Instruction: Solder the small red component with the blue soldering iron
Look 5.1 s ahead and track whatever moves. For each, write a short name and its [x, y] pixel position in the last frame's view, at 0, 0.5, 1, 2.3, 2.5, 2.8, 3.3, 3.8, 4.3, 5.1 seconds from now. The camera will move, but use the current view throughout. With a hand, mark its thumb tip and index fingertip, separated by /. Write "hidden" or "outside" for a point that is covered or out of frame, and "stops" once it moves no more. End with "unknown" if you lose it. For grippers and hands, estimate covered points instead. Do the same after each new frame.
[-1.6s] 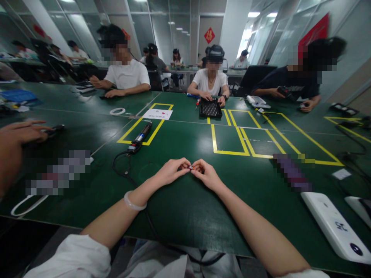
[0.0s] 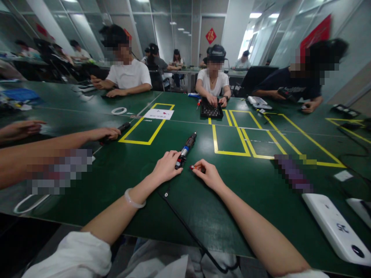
blue and black corded soldering iron: [186, 149] [196, 157] [197, 154] [147, 134] [144, 136] [144, 136] [144, 136] [144, 136] [147, 133] [170, 144]
small red component: [192, 167] [192, 170] hidden hidden [170, 148] [190, 168] stops
left hand: [181, 168]/[182, 154] [190, 176]/[194, 160] [193, 171]/[194, 157] [147, 144]/[144, 143] [168, 151]/[171, 148] [190, 170]/[195, 160] [191, 174]/[196, 164] [192, 170]/[192, 169] [153, 147]/[146, 137] [167, 160]/[165, 148]

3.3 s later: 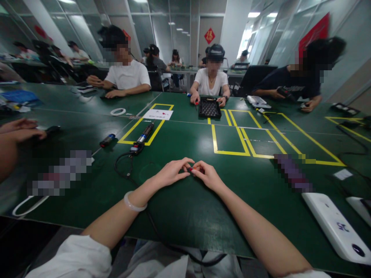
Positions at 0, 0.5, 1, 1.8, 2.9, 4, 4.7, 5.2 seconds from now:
blue and black corded soldering iron: [143, 137] [143, 137] [145, 134] [168, 145] [195, 156] [142, 134] stops
left hand: [190, 175]/[195, 164] [191, 171]/[192, 169] [152, 148]/[145, 138] [166, 160]/[164, 149] [192, 175]/[191, 160] [142, 147]/[136, 139] [176, 157]/[180, 153] [190, 169]/[196, 163]

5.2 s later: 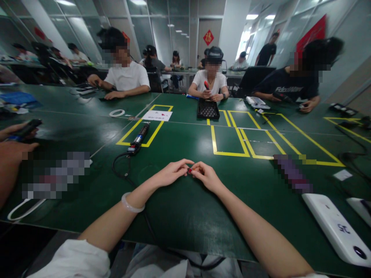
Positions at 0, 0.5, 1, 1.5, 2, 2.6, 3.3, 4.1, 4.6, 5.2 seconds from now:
blue and black corded soldering iron: [139, 138] [139, 138] [141, 137] [149, 141] [186, 154] [192, 157] [161, 141] [148, 135] [141, 139] [141, 139]
left hand: [189, 171]/[195, 165] [191, 172]/[192, 171] [146, 148]/[138, 138] [152, 154]/[146, 146] [184, 171]/[183, 157] [191, 176]/[190, 160] [159, 155]/[156, 144] [150, 147]/[149, 146] [190, 173]/[195, 166] [189, 173]/[191, 171]

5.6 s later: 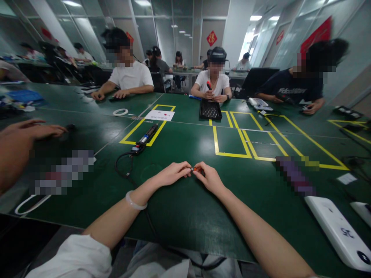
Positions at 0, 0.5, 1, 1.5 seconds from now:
blue and black corded soldering iron: [145, 138] [145, 139] [161, 143] [191, 156]
left hand: [190, 169]/[192, 171] [143, 151]/[137, 142] [163, 157]/[157, 147] [189, 173]/[188, 157]

